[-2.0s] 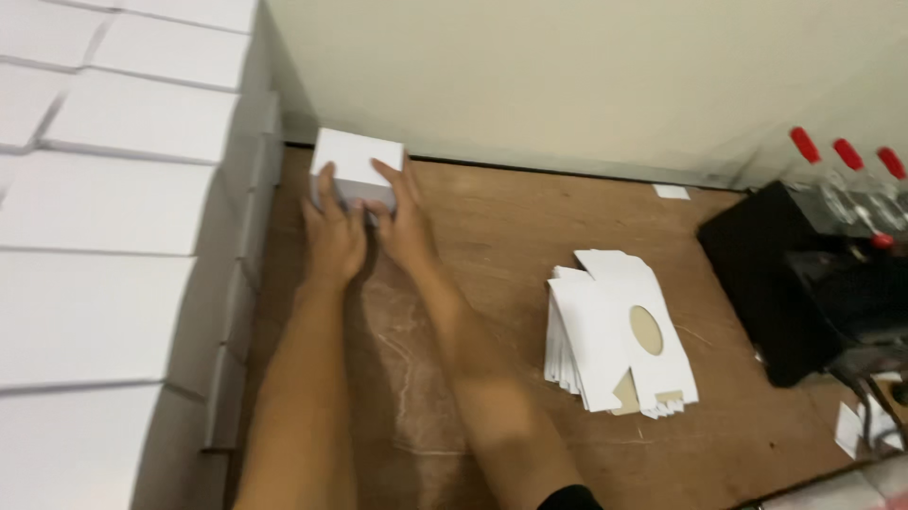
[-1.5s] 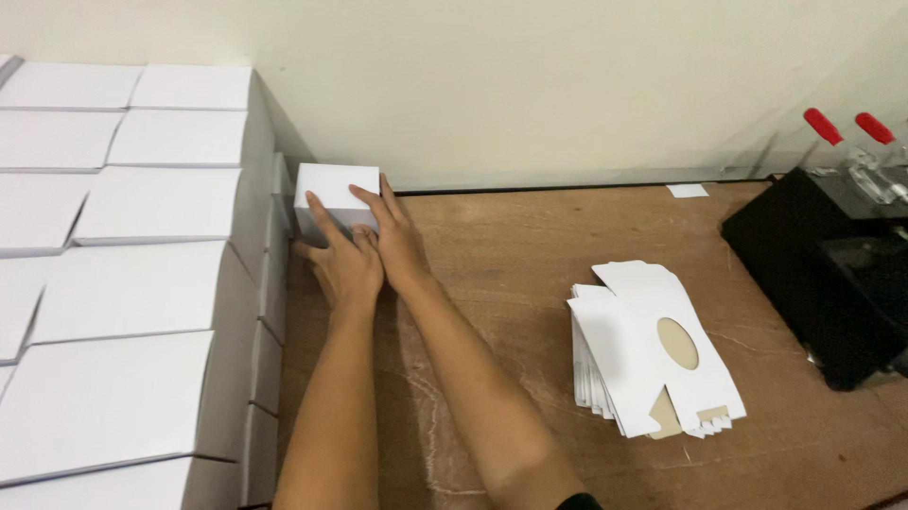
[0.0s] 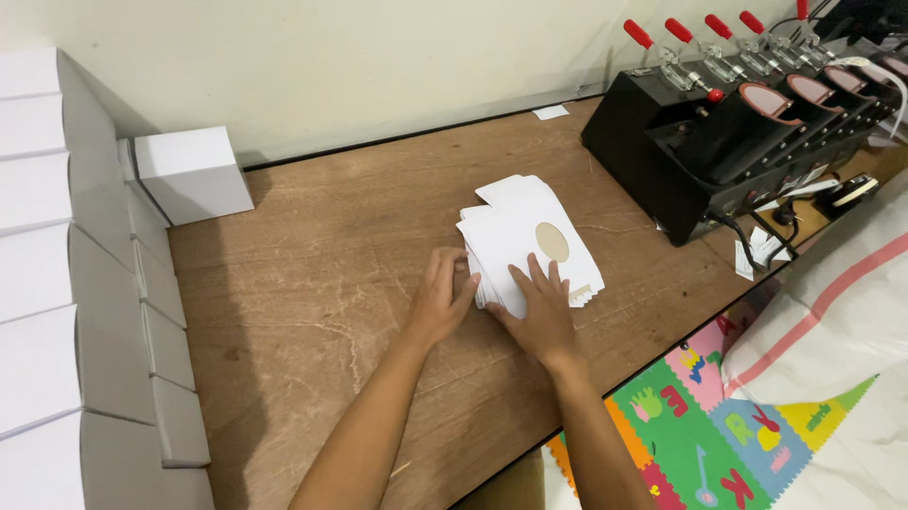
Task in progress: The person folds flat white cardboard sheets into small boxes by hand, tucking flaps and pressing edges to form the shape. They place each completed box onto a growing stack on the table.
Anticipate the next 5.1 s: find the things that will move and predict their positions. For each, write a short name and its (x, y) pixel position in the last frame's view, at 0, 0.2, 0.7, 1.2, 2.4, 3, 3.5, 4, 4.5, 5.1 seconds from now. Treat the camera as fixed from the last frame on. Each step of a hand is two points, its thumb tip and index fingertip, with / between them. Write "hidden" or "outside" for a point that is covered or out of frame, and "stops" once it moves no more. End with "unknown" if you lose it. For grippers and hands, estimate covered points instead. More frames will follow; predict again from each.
white cardboard box blank with oval window: (536, 241) (535, 241) (533, 224) (454, 191) (363, 214) (360, 212) (351, 203) (362, 200) (379, 203) (390, 195)
left hand: (479, 275)/(469, 255) (468, 269)/(461, 255) (433, 247)/(437, 247) (365, 193)/(339, 170) (262, 221)/(206, 184) (268, 190)/(240, 162) (277, 179)/(240, 157) (288, 180)/(260, 148) (337, 214)/(295, 152) (439, 284)/(291, 148)
right hand: (487, 304)/(511, 269) (496, 306)/(511, 269) (557, 219)/(553, 220) (563, 157)/(560, 138) (472, 272)/(476, 178) (446, 309)/(442, 201) (436, 298)/(430, 195) (443, 299)/(430, 193) (474, 284)/(452, 191) (510, 244)/(468, 208)

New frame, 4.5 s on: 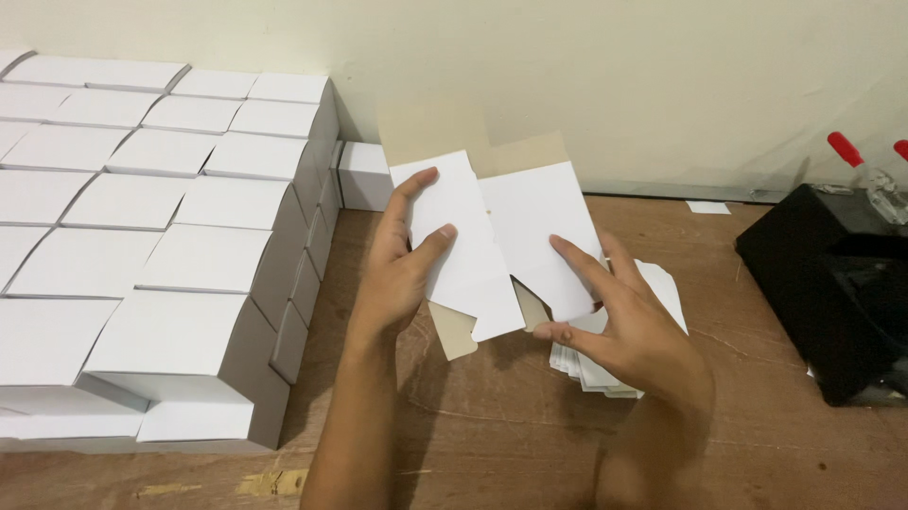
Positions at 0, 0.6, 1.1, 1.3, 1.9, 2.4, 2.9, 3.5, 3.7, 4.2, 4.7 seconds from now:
white cardboard box blank with oval window: (490, 234) (500, 228) (536, 269) (546, 252) (539, 241) (532, 230) (531, 326) (529, 323) (528, 322) (531, 282) (562, 275)
left hand: (449, 227)/(438, 175) (495, 300)/(431, 169) (542, 354)/(509, 213) (540, 331)/(493, 205) (488, 254)/(486, 227) (480, 227)/(466, 211) (527, 266)/(521, 222) (513, 278)/(493, 291) (505, 273)/(487, 292) (492, 255)/(493, 264) (519, 348)/(512, 257)
right hand: (540, 326)/(552, 242) (587, 303)/(560, 260) (623, 273)/(607, 304) (661, 264)/(613, 232) (582, 248)/(665, 184) (559, 243)/(637, 178) (550, 273)/(550, 294) (554, 295)/(556, 310) (557, 285)/(569, 313) (563, 283)/(576, 280) (646, 230)/(654, 219)

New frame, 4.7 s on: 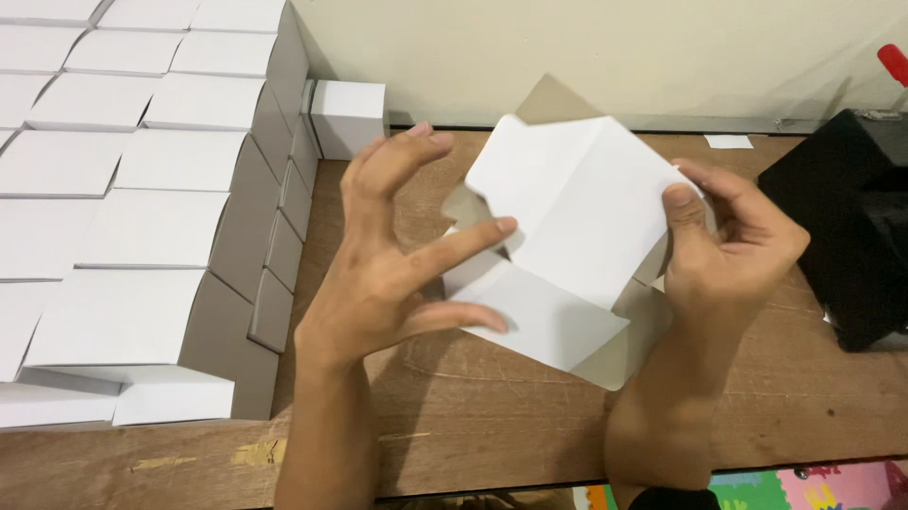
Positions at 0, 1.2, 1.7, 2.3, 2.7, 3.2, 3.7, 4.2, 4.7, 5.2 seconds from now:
white cardboard box blank with oval window: (567, 234) (525, 337) (505, 344) (516, 265) (535, 162) (537, 212) (572, 230) (554, 206) (583, 199) (536, 198)
left hand: (516, 326)/(506, 221) (485, 302)/(469, 297) (480, 295)/(429, 314) (461, 210)/(427, 164) (512, 238)/(407, 124) (501, 299)/(435, 129) (538, 304)/(504, 169) (532, 261)/(459, 197) (530, 249)/(493, 186) (494, 220)/(462, 144)
right hand: (671, 178)/(680, 164) (537, 314)/(535, 312) (601, 326)/(596, 322) (555, 252)/(552, 223) (602, 207)/(636, 152) (607, 287)/(630, 186) (570, 319)/(678, 197) (610, 231)/(702, 222) (662, 201)/(757, 203) (587, 226)/(602, 177)

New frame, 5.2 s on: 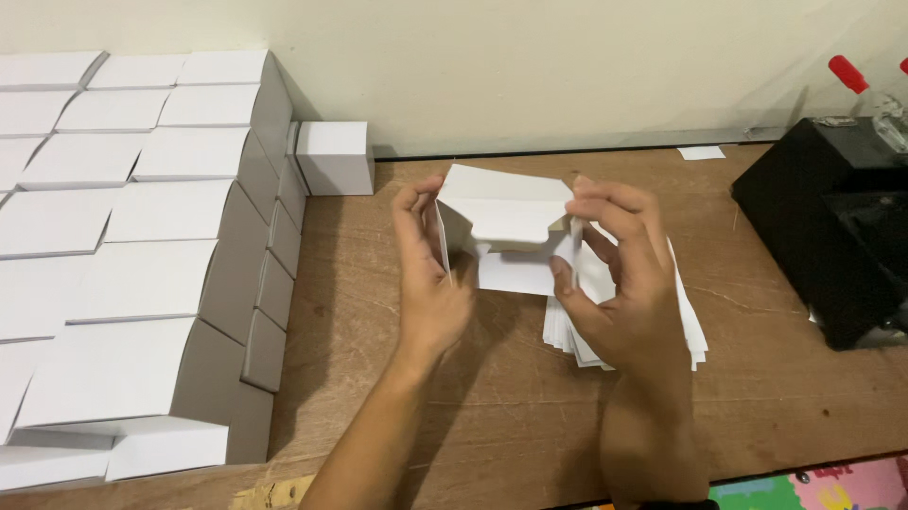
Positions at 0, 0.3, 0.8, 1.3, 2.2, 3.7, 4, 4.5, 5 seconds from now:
white cardboard box blank with oval window: (511, 231) (534, 235) (528, 245) (536, 229) (530, 244) (528, 227) (535, 216) (512, 222) (525, 230)
left hand: (474, 252)/(437, 184) (499, 259)/(464, 195) (476, 263)/(464, 187) (519, 270)/(480, 185) (498, 312)/(464, 196) (503, 231)/(521, 189) (504, 217)/(524, 171) (484, 212)/(472, 164) (493, 224)/(507, 185)
right hand: (559, 255)/(568, 209) (587, 274)/(570, 195) (597, 288)/(568, 229) (585, 244)/(578, 196) (585, 244)/(569, 223) (577, 237)/(558, 195) (573, 240)/(573, 185) (546, 219)/(552, 176) (568, 213)/(549, 195)

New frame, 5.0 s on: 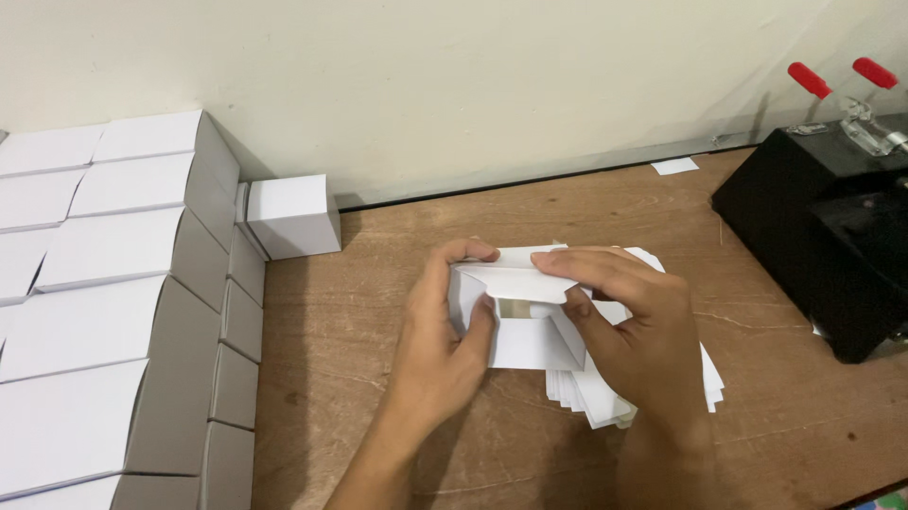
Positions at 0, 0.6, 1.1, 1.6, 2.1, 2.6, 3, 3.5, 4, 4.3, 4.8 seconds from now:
white cardboard box blank with oval window: (518, 307) (532, 311) (541, 307) (523, 294) (519, 293) (527, 290) (520, 273) (492, 259) (522, 256) (537, 280) (551, 301)
left hand: (480, 301)/(490, 255) (521, 374)/(476, 224) (520, 332)/(481, 225) (524, 351)/(477, 223) (525, 372)/(488, 242) (536, 372)/(512, 263) (520, 341)/(508, 261) (478, 311)/(508, 316) (514, 350)/(513, 344) (508, 362)/(460, 252) (515, 406)/(443, 307)
right hand: (565, 285)/(540, 266) (594, 273)/(575, 262) (602, 293)/(583, 258) (565, 352)/(549, 267) (528, 312)/(534, 263) (530, 306)/(544, 257) (524, 309)/(534, 292) (572, 304)/(547, 305) (610, 280)/(593, 180) (606, 382)/(623, 216) (654, 359)/(652, 246)

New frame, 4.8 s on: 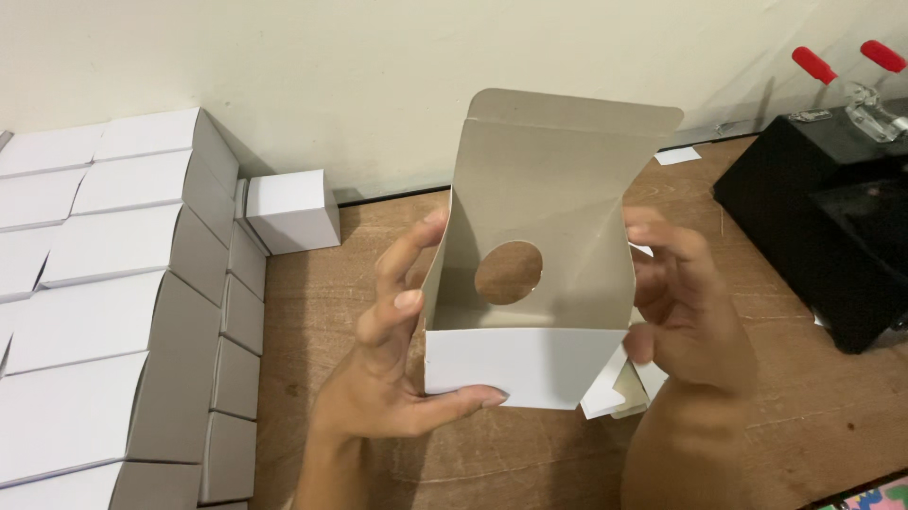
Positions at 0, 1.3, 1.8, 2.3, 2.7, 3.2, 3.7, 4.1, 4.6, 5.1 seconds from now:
white cardboard box blank with oval window: (532, 290) (527, 315) (513, 318) (513, 328) (539, 331) (553, 338) (560, 366) (558, 375) (544, 368) (564, 383)
left hand: (497, 394)/(415, 297) (481, 390)/(433, 266) (452, 367)/(419, 257) (423, 392)/(412, 266) (442, 407)/(446, 290) (460, 382)/(484, 329) (477, 352)/(481, 382) (458, 362)/(454, 390) (457, 378)/(464, 380) (460, 404)/(482, 395)
right hand: (636, 348)/(635, 235) (612, 273)/(607, 280) (610, 350)/(567, 319) (577, 313)/(579, 355) (635, 325)/(575, 324) (734, 352)/(573, 288) (733, 331)/(614, 373) (698, 320)/(642, 367) (674, 356)/(637, 384) (684, 411)/(650, 409)

